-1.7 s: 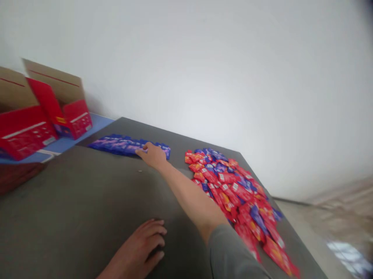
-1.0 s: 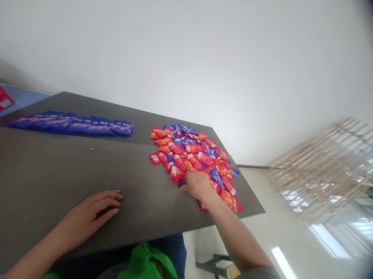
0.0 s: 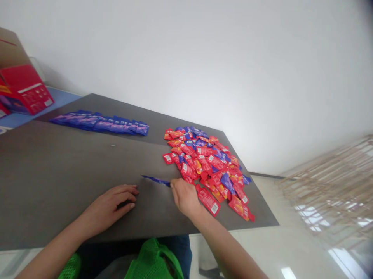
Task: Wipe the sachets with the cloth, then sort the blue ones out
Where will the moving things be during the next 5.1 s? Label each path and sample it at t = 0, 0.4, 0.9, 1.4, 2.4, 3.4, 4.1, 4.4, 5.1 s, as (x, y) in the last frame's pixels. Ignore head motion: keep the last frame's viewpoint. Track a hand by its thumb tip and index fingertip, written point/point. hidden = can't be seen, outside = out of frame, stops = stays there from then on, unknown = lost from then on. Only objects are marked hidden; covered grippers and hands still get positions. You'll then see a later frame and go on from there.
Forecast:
blue sachet: (157, 181) (147, 191) (130, 147) (110, 124) (107, 123) stops
blue sachet: (227, 184) (227, 184) (227, 184) (227, 184) (227, 184) (225, 178) (150, 191) (146, 190) (155, 197)
left hand: (135, 206)/(136, 203) (134, 206)/(137, 204) (131, 211)/(136, 208) (135, 218)/(138, 212) (133, 209)/(136, 205) unknown
right hand: (171, 188)/(167, 190) (148, 199)/(160, 193) (132, 153)/(137, 154) (110, 126)/(114, 128) (175, 139)/(179, 143) (224, 184)/(226, 176) (170, 193)/(159, 196) (154, 184)/(148, 176) (158, 203)/(164, 196)

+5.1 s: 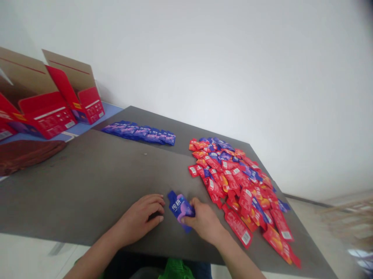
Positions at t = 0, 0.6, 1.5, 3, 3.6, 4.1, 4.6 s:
blue sachet: (181, 210) (165, 171) (150, 132) (150, 132) (150, 132) hidden hidden
blue sachet: hidden hidden hidden (212, 162) (181, 148) (160, 136) (159, 135)
left hand: (160, 218)/(163, 217) (157, 226)/(163, 221) (159, 220)/(163, 220) (163, 214)/(163, 213) (158, 219)/(163, 218) (159, 229)/(165, 223) (156, 224)/(163, 221)

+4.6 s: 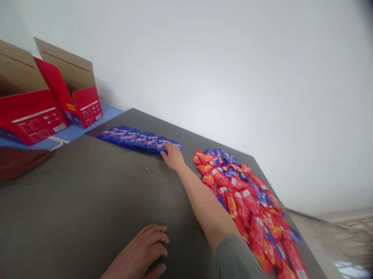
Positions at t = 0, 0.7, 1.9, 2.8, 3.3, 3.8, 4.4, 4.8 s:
blue sachet: hidden (227, 168) hidden (173, 146) stops
blue sachet: hidden hidden hidden hidden hidden (232, 158) (173, 208) (166, 193)
left hand: (157, 266)/(166, 262) (163, 254)/(164, 247) (164, 251)/(166, 253) (162, 254)/(165, 254) (165, 249)/(165, 246) (166, 248)/(165, 249) (165, 249)/(166, 250) (164, 252)/(166, 253)
right hand: (163, 152)/(163, 145) (227, 171)/(233, 169) unknown

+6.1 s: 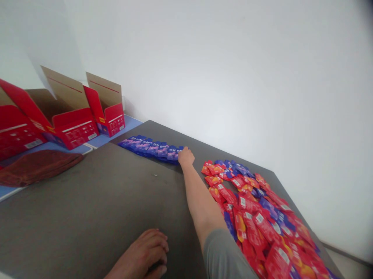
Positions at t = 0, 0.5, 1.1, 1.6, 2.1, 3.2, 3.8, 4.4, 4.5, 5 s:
blue sachet: hidden hidden (276, 209) (270, 187) (185, 208) (177, 162) (172, 151) stops
left hand: (162, 268)/(167, 271) (163, 263)/(165, 268) (164, 256)/(164, 248) (169, 260)/(167, 259) (167, 260)/(167, 262) (162, 263)/(166, 267) (160, 266)/(165, 268) (160, 266)/(165, 268) (160, 266)/(165, 268) (166, 261)/(165, 264)
right hand: (180, 151)/(185, 151) (210, 155)/(212, 158) (275, 215)/(278, 210) (281, 196)/(273, 190) (196, 197)/(187, 194) (178, 157)/(182, 161) (173, 150)/(176, 150) (169, 159)/(169, 155) (171, 160)/(170, 154) (226, 180)/(226, 175)

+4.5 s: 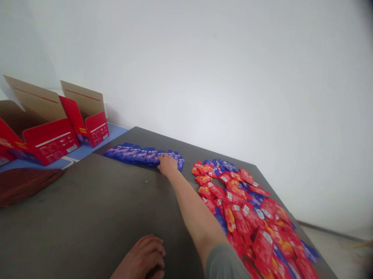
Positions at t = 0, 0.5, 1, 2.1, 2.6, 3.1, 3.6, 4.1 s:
blue sachet: (221, 220) (221, 220) (220, 224) (179, 172) (158, 153) (158, 155) stops
left hand: (157, 272)/(163, 272) (163, 265)/(162, 268) (164, 261)/(162, 255) (160, 267)/(163, 271) unknown
right hand: (160, 165)/(159, 159) (214, 177)/(214, 173) (230, 222)/(236, 222) (178, 171)/(180, 180) (155, 151)/(160, 153) (161, 155)/(163, 155) (144, 198)/(144, 199) (149, 210)/(147, 210)

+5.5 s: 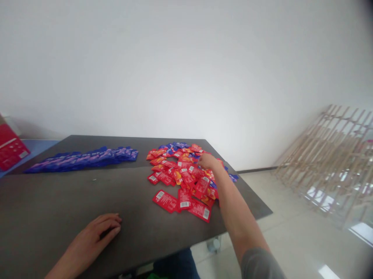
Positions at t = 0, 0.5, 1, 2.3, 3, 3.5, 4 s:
blue sachet: (214, 189) (217, 192) hidden (122, 185) (99, 152) (94, 157) (101, 154)
left hand: (119, 230)/(119, 229) (119, 228)/(120, 232) (116, 234)/(117, 236) (116, 234)/(118, 236) (122, 237)/(122, 240) unknown
right hand: (198, 165)/(198, 168) (211, 187)/(214, 187) unknown

